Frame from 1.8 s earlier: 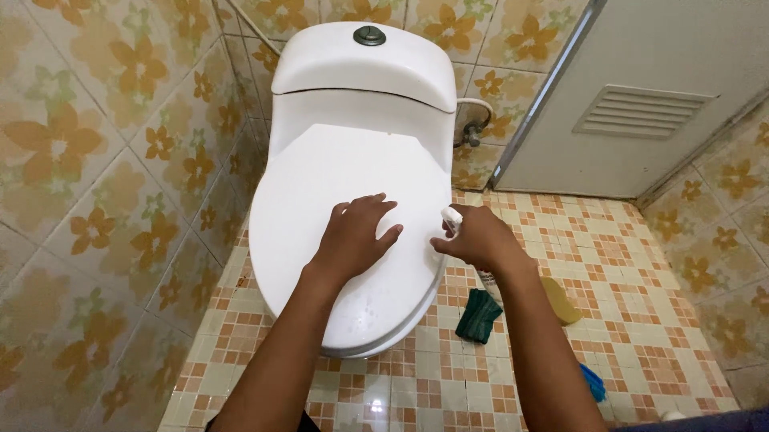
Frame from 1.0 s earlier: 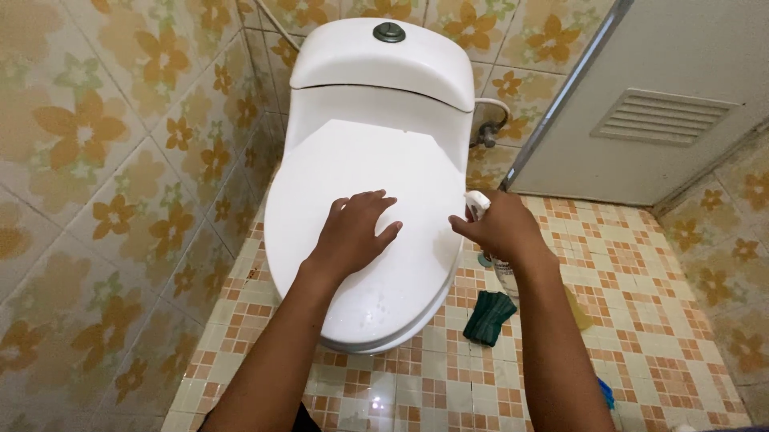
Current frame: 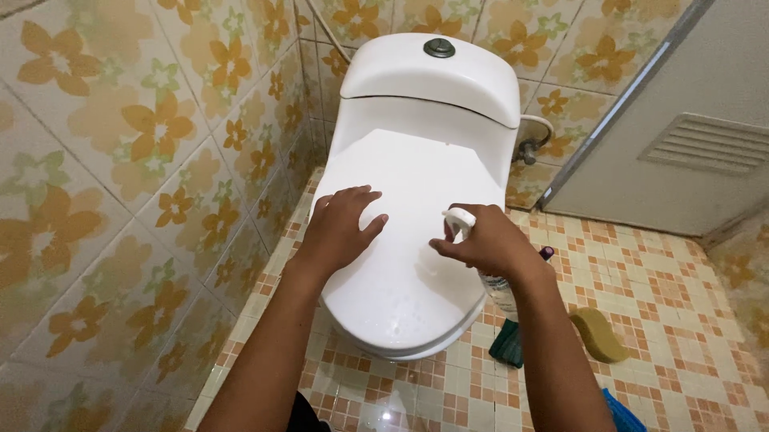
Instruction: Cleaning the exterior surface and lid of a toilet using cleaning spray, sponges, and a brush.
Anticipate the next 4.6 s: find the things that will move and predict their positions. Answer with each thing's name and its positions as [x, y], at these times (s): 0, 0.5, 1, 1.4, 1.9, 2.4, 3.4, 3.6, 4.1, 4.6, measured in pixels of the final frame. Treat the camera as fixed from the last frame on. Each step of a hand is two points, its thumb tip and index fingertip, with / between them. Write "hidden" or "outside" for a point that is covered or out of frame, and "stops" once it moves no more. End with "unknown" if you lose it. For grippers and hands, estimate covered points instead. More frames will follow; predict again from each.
clear spray bottle with white trigger: [489, 269] [522, 275] [599, 342] [588, 395] [582, 373] [572, 364] [574, 343] stops
blue scrub brush: [622, 413] [622, 413] [622, 413] [622, 413] [622, 413] [622, 413] [605, 400] [586, 413] [584, 388] [592, 386]
left hand: [384, 220]/[376, 195] [472, 245]/[474, 201] [593, 346]/[598, 305] [571, 395]/[575, 378] [561, 384]/[568, 358] [558, 386]/[560, 353] [543, 412]/[548, 394] [541, 417]/[548, 398] [537, 419]/[552, 401] [546, 404]/[555, 391]
right hand: [433, 249]/[452, 242] [483, 228]/[487, 229] [572, 327]/[576, 308] [560, 396]/[562, 380] [547, 382]/[568, 363] [548, 381]/[557, 377] outside/[582, 421] outside/[560, 424] [545, 429]/[566, 407] [562, 427]/[571, 403]

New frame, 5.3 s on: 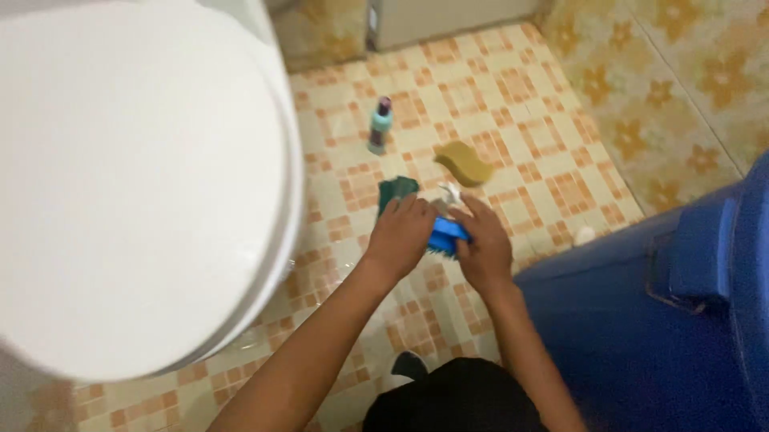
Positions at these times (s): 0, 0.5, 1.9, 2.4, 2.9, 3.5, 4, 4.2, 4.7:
blue scrub brush: [443, 235] [247, 218] [103, 31] [60, 14] [137, 62] [161, 84] [151, 76] [173, 111] [178, 117]
left hand: [422, 227]/[430, 215] [262, 207]/[270, 186] [165, 85]/[172, 62] [148, 78]/[146, 46] [186, 90]/[191, 38] [221, 133]/[213, 67] [218, 123]/[216, 56] [223, 150]/[231, 88] [227, 153]/[240, 97]
right hand: [461, 237]/[451, 210] [317, 193]/[285, 163] [187, 84]/[198, 53] [169, 88]/[165, 29] [215, 104]/[203, 41] [240, 128]/[227, 68] [239, 122]/[214, 51] [263, 152]/[244, 91] [259, 154]/[244, 91]

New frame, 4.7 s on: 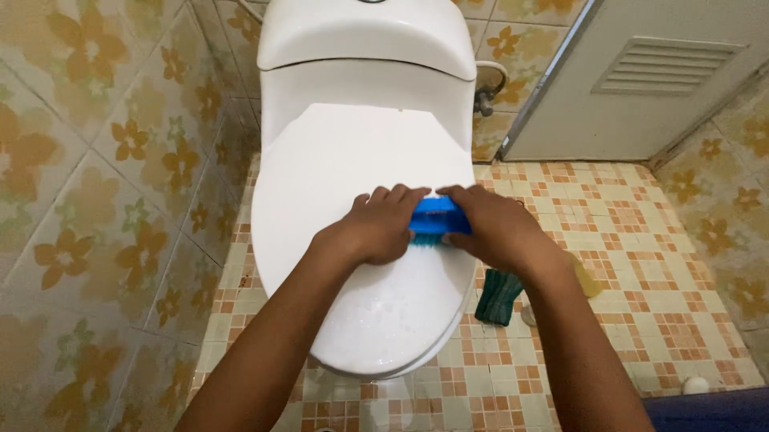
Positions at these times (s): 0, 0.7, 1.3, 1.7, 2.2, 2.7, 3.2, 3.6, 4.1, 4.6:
blue scrub brush: [435, 220] [424, 213] [426, 201] [419, 191] [423, 197] [429, 217] [431, 224] [434, 205] [432, 203] [429, 211]
left hand: [408, 233]/[425, 188] [397, 227]/[415, 182] [396, 214]/[408, 167] [395, 204]/[402, 154] [397, 215]/[408, 173] [405, 232]/[417, 184] [404, 232]/[416, 187] [412, 220]/[422, 171] [406, 215]/[419, 168] [404, 221]/[418, 177]
right hand: [446, 242]/[440, 189] [439, 236]/[430, 178] [439, 228]/[427, 155] [425, 213]/[421, 139] [440, 221]/[426, 158] [448, 242]/[432, 182] [450, 247]/[436, 187] [446, 229]/[438, 168] [452, 230]/[439, 169] [451, 240]/[437, 184]

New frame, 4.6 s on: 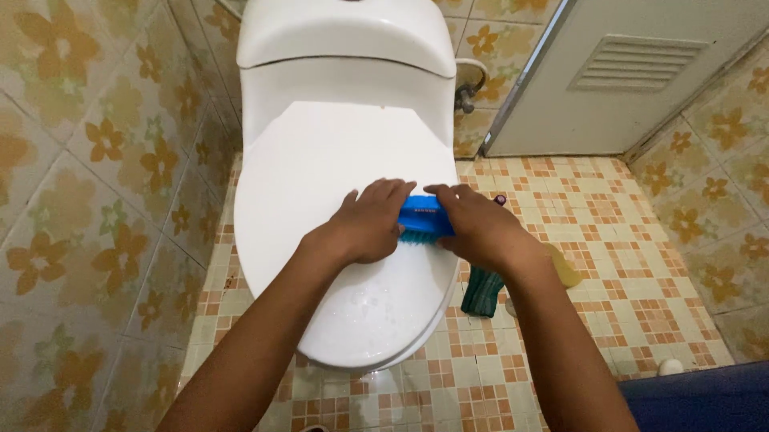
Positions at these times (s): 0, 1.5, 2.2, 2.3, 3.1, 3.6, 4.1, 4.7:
blue scrub brush: [422, 218] [421, 202] [416, 205] [414, 215] [417, 165] [409, 155] [407, 152] [392, 154]
left hand: [396, 229]/[410, 185] [401, 216]/[414, 177] [384, 226]/[394, 173] [379, 233]/[394, 181] [385, 183]/[391, 139] [401, 182]/[389, 148] [411, 170]/[390, 140] [394, 177]/[373, 146]
right hand: [444, 247]/[429, 191] [435, 226]/[426, 169] [428, 230]/[418, 168] [426, 239]/[416, 180] [427, 179]/[422, 142] [426, 170]/[404, 132] [427, 161]/[414, 134] [408, 172]/[398, 141]

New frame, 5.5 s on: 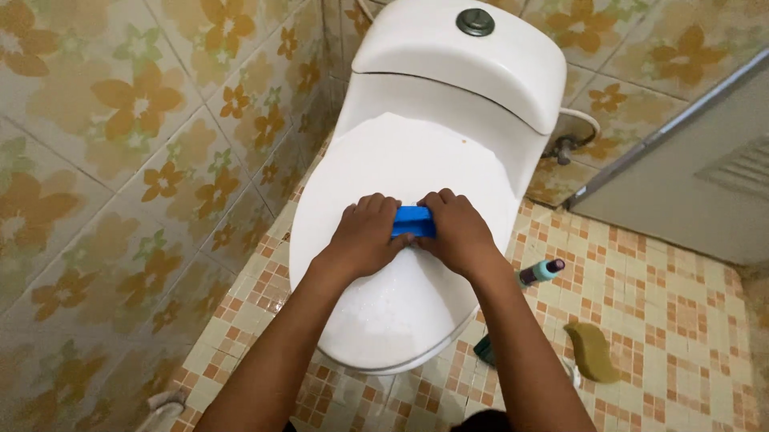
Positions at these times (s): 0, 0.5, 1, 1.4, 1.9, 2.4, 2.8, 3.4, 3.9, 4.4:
blue scrub brush: [412, 222] [396, 261] [396, 272] [398, 259] [408, 249] [413, 267] [412, 280] [408, 284] [405, 273] [397, 295]
left hand: [407, 243]/[395, 209] [389, 285]/[383, 243] [390, 291]/[384, 250] [392, 281]/[384, 242] [402, 270]/[394, 235] [406, 289]/[399, 248] [404, 301]/[398, 260] [401, 306]/[395, 264] [398, 296]/[392, 257] [392, 314]/[386, 272]
right hand: [416, 242]/[423, 209] [402, 285]/[407, 248] [401, 294]/[409, 257] [400, 284]/[411, 248] [412, 276]/[420, 240] [415, 290]/[423, 252] [415, 305]/[424, 267] [410, 308]/[419, 271] [406, 299]/[413, 261] [400, 316]/[406, 279]

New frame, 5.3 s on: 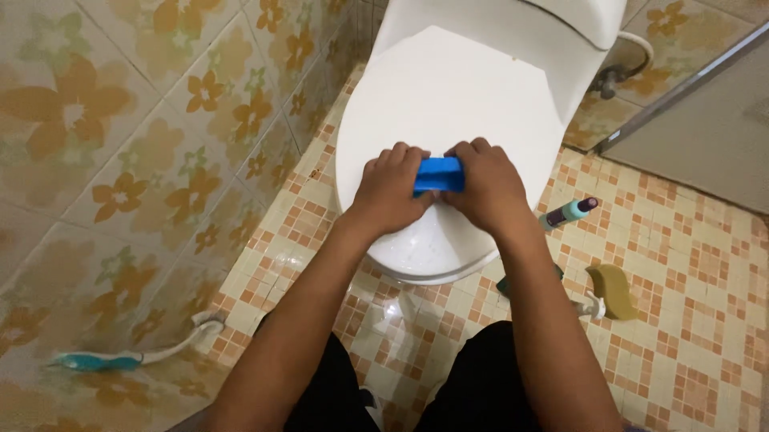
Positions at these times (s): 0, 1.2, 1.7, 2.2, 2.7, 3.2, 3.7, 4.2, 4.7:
blue scrub brush: [439, 175] [429, 169] [431, 200] [430, 192] [428, 187] [432, 183] [440, 208] [441, 212] [418, 181]
left hand: [432, 197]/[427, 156] [424, 192]/[417, 155] [427, 222]/[422, 181] [426, 215]/[420, 174] [426, 209]/[419, 170] [428, 204]/[423, 165] [434, 229]/[430, 186] [436, 233]/[430, 191] [418, 203]/[410, 164]
right hand: [442, 197]/[449, 161] [433, 194]/[439, 159] [436, 221]/[444, 186] [435, 214]/[443, 179] [435, 209]/[442, 172] [437, 204]/[442, 166] [445, 228]/[451, 188] [445, 234]/[451, 196] [426, 204]/[435, 166]

